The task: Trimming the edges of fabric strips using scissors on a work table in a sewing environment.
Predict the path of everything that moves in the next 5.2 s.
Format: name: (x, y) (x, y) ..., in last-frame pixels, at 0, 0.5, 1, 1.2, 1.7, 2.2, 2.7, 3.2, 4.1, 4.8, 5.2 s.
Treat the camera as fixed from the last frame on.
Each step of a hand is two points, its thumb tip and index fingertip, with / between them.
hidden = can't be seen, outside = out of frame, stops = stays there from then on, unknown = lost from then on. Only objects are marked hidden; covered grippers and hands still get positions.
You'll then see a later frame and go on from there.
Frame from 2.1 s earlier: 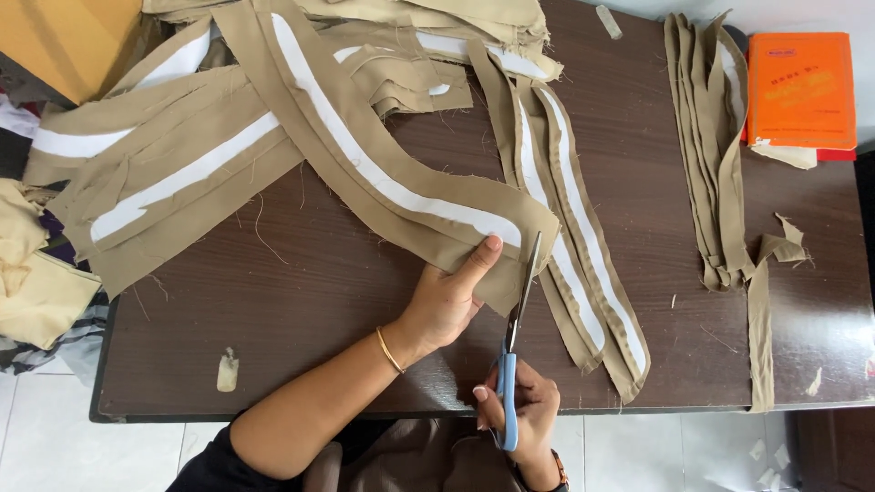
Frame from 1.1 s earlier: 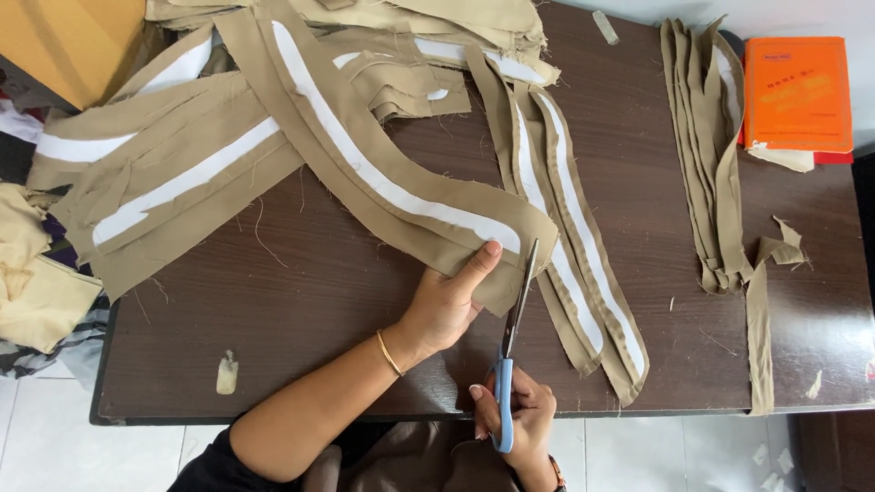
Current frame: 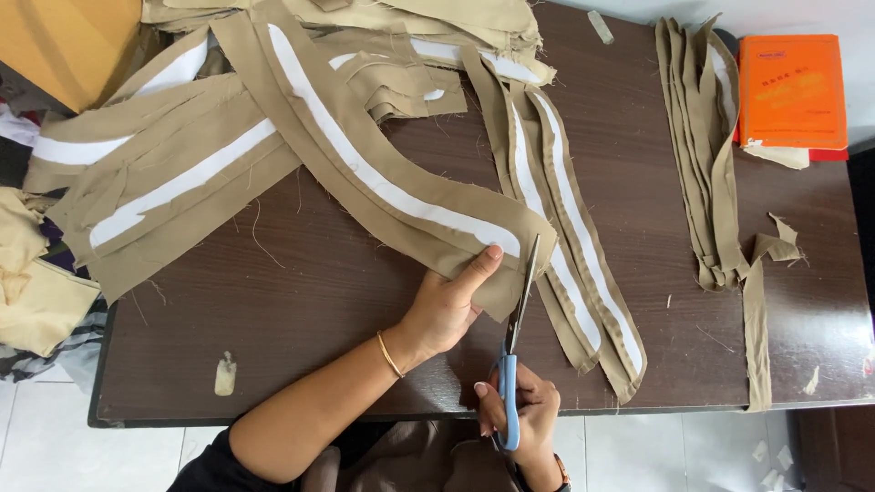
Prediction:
blue-handled scissors: (511, 339) (514, 345) (515, 339) (515, 341) (520, 343) (526, 349) (504, 363) (511, 354) (511, 358) (510, 361) (479, 377)
left hand: (497, 249)/(472, 283) (498, 251)/(504, 241) (499, 254)/(508, 243) (499, 252)/(508, 242) (499, 254)/(507, 243) (498, 260)/(504, 250) (472, 244)/(481, 252) (485, 256)/(484, 266) (482, 265)/(491, 276) (477, 267)/(467, 293) (398, 243)/(339, 217)
right hand: (474, 383)/(491, 405) (480, 397)/(496, 411) (481, 388)/(497, 405) (482, 387)/(497, 409) (489, 389)/(508, 413) (499, 399)/(523, 420) (479, 419)/(505, 435) (487, 417)/(497, 414) (488, 414)/(510, 427) (489, 419)/(522, 433) (470, 436)/(500, 444)

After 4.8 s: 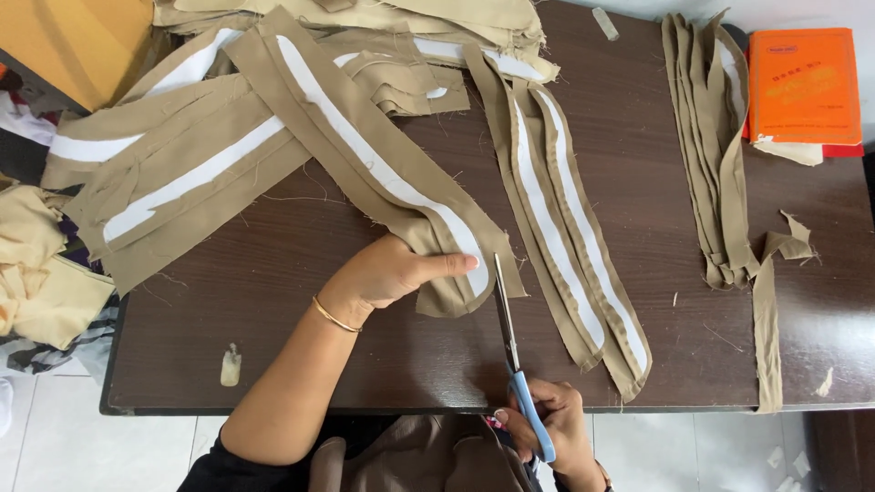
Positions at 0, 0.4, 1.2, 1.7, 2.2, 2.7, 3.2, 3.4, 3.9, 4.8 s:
blue-handled scissors: (511, 355) (481, 371) (482, 350) (485, 348) (484, 346) (484, 347) (482, 346) (482, 348) (491, 340) (489, 337)
khaki fabric strip with white stripe: (372, 167) (371, 167) (361, 141) (368, 143) (370, 145) (377, 148) (383, 150) (384, 151) (402, 166) (406, 170)
left hand: (476, 259)/(466, 284) (399, 235)/(342, 210) (431, 250)/(435, 169) (436, 271)/(447, 183) (438, 273)/(451, 189) (443, 276)/(458, 191) (445, 278)/(459, 193) (447, 280)/(460, 196) (463, 292)/(479, 209) (465, 285)/(469, 192)
right hand: (490, 413)/(522, 427) (471, 430)/(501, 438) (457, 409)/(480, 415) (466, 418)/(481, 408) (458, 401)/(476, 409) (459, 399)/(483, 411) (456, 397)/(484, 415) (453, 402)/(482, 416) (470, 410)/(482, 403) (460, 391)/(487, 407)

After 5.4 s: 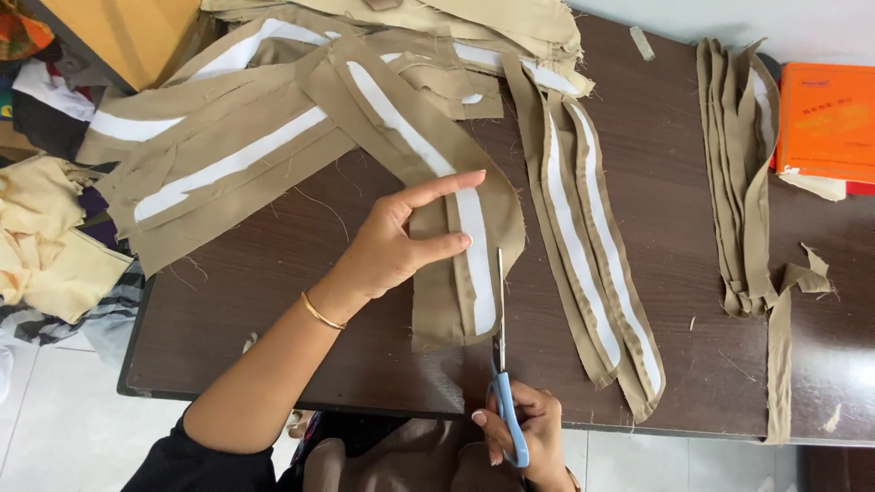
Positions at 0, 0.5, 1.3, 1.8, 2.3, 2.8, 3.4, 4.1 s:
blue-handled scissors: (500, 355) (499, 360) (504, 353) (503, 353) (518, 349) (516, 342) (508, 343) (484, 374)
khaki fabric strip with white stripe: (451, 184) (460, 177) (471, 184) (476, 185) (492, 202) (493, 204) (485, 208) (446, 223)
left hand: (467, 239)/(478, 176) (473, 250)/(481, 170) (485, 268)/(497, 188) (486, 271)/(497, 189) (496, 289)/(516, 210) (497, 289)/(518, 214) (488, 260)/(478, 185) (455, 227)/(452, 179)
right hand: (471, 412)/(496, 425) (472, 419)/(497, 429) (477, 408)/(494, 420) (468, 406)/(493, 422) (498, 421)/(500, 408) (488, 397)/(505, 411) (479, 403)/(502, 414) (463, 438)/(493, 444)

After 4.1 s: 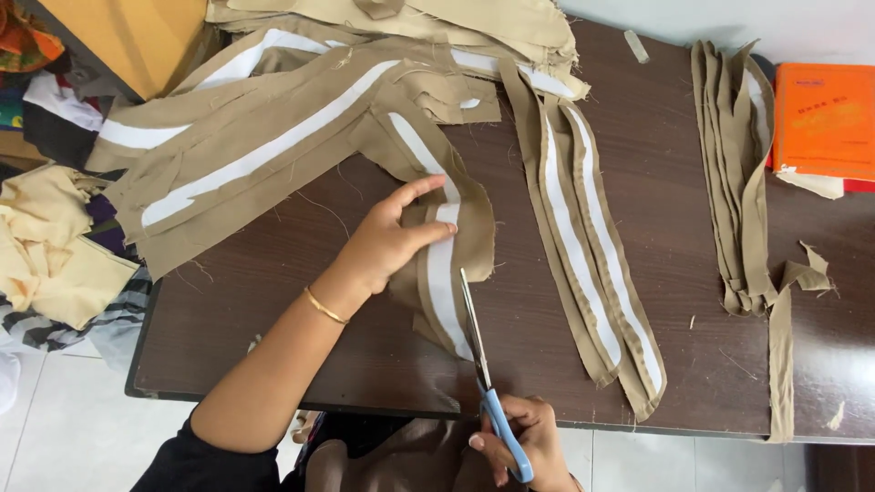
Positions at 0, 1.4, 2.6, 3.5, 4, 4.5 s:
blue-handled scissors: (484, 374) (506, 366) (498, 348) (496, 347) (499, 343) (499, 336)
khaki fabric strip with white stripe: (444, 225) (455, 221) (452, 210) (457, 215) (460, 226) (461, 234)
left hand: (453, 229)/(449, 183) (448, 244)/(445, 252) (471, 272)/(467, 274) (471, 266)/(427, 281) (471, 268)/(421, 293) (474, 273)/(417, 297)
right hand: (464, 438)/(494, 444) (497, 433)/(521, 445) (474, 405)/(491, 413) (469, 404)/(493, 419) (486, 413)/(490, 403) (475, 395)/(491, 405)

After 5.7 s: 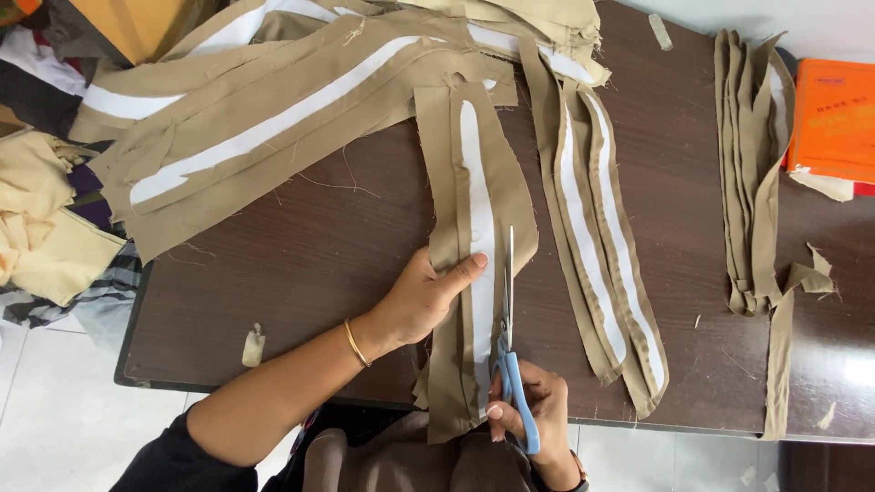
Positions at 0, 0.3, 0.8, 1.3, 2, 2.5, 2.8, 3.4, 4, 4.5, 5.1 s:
blue-handled scissors: (506, 338) (502, 334) (499, 346) (507, 345) (506, 345) (503, 344) (499, 359) (505, 349) (501, 343) (496, 364) (501, 351)
khaki fabric strip with white stripe: (476, 254) (475, 256) (471, 275) (479, 290) (477, 291) (476, 293) (470, 302) (477, 301) (476, 305) (464, 309) (472, 299)
left hand: (485, 258)/(471, 276) (484, 256)/(500, 251) (467, 237)/(479, 233) (482, 254)/(500, 246) (481, 256)/(497, 251) (480, 258)/(499, 250) (467, 239)/(480, 243) (477, 254)/(496, 252) (477, 253)/(492, 255) (461, 235)/(479, 213) (474, 251)/(482, 225)
right hand: (484, 405)/(493, 400) (476, 393)/(493, 405) (471, 405)/(490, 414) (482, 416)/(491, 405) (477, 406)/(490, 408) (470, 400)/(492, 415) (468, 419)/(491, 429) (478, 408)/(493, 408) (469, 396)/(492, 412) (467, 419)/(493, 429) (475, 411)/(490, 410)

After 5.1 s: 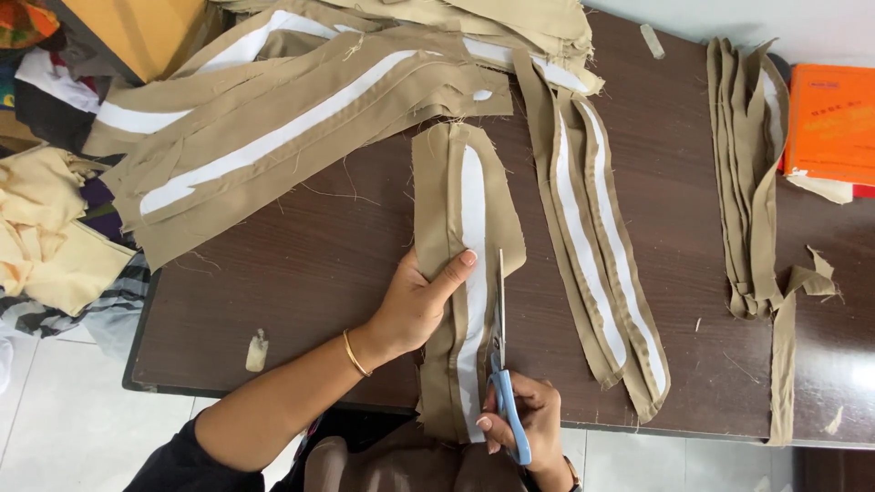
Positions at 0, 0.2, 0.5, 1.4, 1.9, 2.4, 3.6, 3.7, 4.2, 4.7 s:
khaki fabric strip with white stripe: (468, 303) (466, 304) (466, 307) (472, 315) (460, 324) (465, 327) (467, 336) (465, 336) (463, 338) (468, 347)
left hand: (469, 256)/(478, 231) (468, 256)/(476, 228) (469, 259)/(477, 230) (480, 273)/(492, 250) (454, 245)/(463, 239) (469, 263)/(481, 243) (478, 273)/(488, 274) (477, 272)/(487, 269) (473, 275)/(479, 282) (480, 274)/(433, 316)
right hand: (474, 416)/(489, 415) (468, 409)/(488, 418) (464, 411)/(487, 424) (466, 400)/(488, 414) (465, 427)/(489, 434) (476, 425)/(487, 417) (466, 418)/(476, 412) (462, 411)/(476, 411) (455, 400)/(476, 419) (464, 413)/(477, 416)

